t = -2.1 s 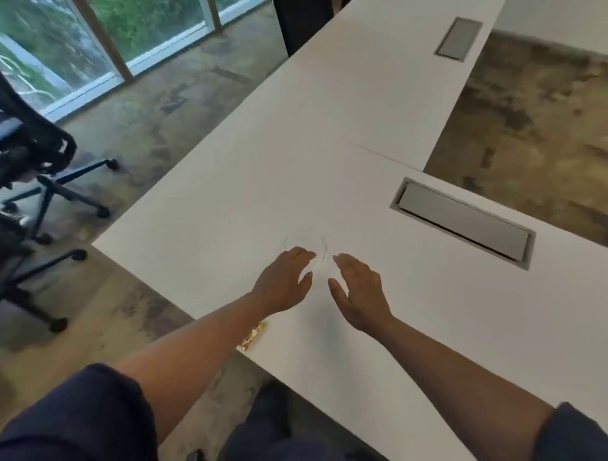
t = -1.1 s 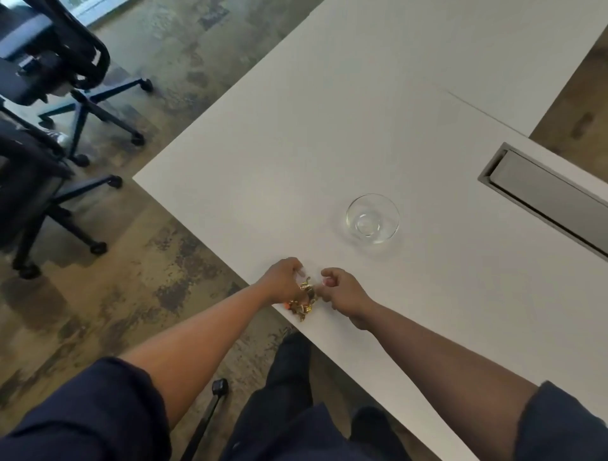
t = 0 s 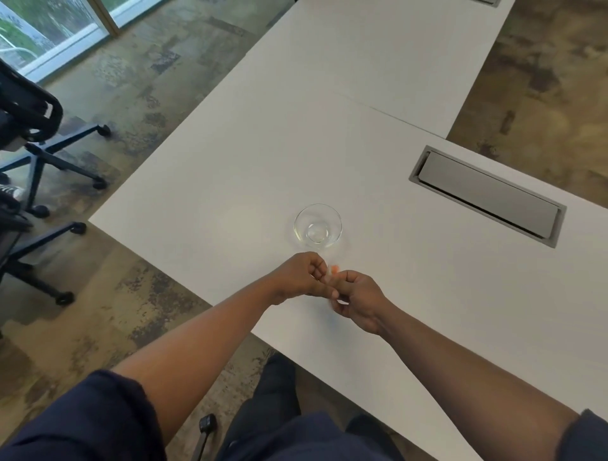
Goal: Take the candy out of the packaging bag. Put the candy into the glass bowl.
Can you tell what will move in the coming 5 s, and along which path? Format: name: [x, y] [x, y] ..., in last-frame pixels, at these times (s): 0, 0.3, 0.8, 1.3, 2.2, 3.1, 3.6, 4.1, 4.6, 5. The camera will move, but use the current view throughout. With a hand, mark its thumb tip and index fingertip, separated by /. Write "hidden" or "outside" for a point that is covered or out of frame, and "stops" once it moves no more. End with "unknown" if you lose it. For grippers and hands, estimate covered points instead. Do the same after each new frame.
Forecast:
clear plastic bag: [333, 283] [336, 290] [345, 287] [345, 291] [349, 289] [378, 269] [362, 239] [339, 221] [326, 205] [350, 224]
bunch of gold and orange wrapped candies: [334, 276] hidden hidden hidden [349, 285] [375, 271] [369, 243] [332, 228] [317, 229] [317, 229]
left hand: [334, 299]/[325, 276] [328, 296]/[332, 282] [342, 281]/[341, 282] [340, 281]/[340, 282] [330, 278]/[336, 272] [355, 256]/[366, 258] [307, 231]/[312, 221] [305, 236]/[301, 221] [304, 237]/[300, 220] [313, 217]/[312, 224]
right hand: [325, 281]/[329, 284] [334, 282]/[339, 289] [342, 287]/[345, 288] [342, 275]/[344, 290] [365, 286]/[368, 295] [381, 253]/[370, 259] [376, 237]/[368, 234] [356, 209]/[345, 215] [330, 202]/[333, 189] [364, 211]/[356, 222]

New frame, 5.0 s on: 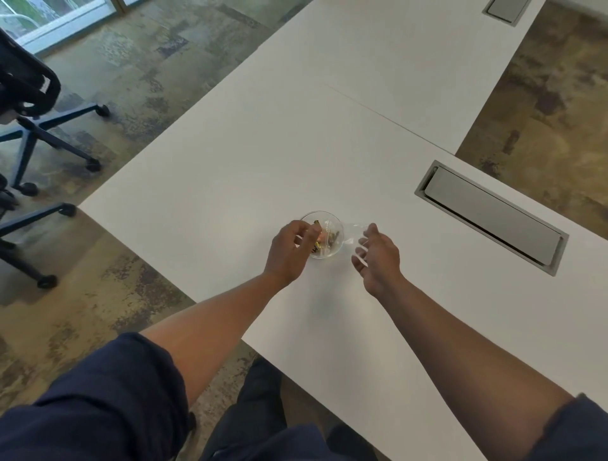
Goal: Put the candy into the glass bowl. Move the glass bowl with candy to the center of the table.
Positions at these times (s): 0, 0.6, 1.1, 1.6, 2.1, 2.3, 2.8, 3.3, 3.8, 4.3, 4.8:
clear glass bowl: [321, 235] [321, 235] [321, 235] [320, 235] [336, 233] [363, 230] [519, 294] [496, 330] [470, 326] [471, 324] [471, 319]
clear plastic bag: [354, 238] [317, 297] [308, 290] stops
bunch of gold and orange wrapped candies: [322, 239] [322, 239] [322, 239] [318, 237] [331, 234] [359, 232] [512, 294] [491, 331] [466, 325] [467, 324] [467, 319]
left hand: [317, 227]/[315, 233] [308, 285]/[300, 279] [285, 257]/[281, 246] [293, 216]/[300, 208] [310, 213]/[322, 205] [336, 208]/[349, 199] [497, 257]/[513, 253] [477, 296]/[495, 300] [454, 294]/[467, 297] [454, 293]/[469, 297] [455, 288]/[472, 294]
right hand: [369, 225]/[360, 234] [334, 295]/[337, 291] [338, 275]/[337, 269] [344, 230]/[343, 220] [356, 223]/[351, 214] [386, 220]/[381, 211] [559, 284]/[539, 268] [526, 324]/[506, 311] [496, 322]/[480, 311] [493, 320]/[483, 309] [492, 314]/[483, 305]

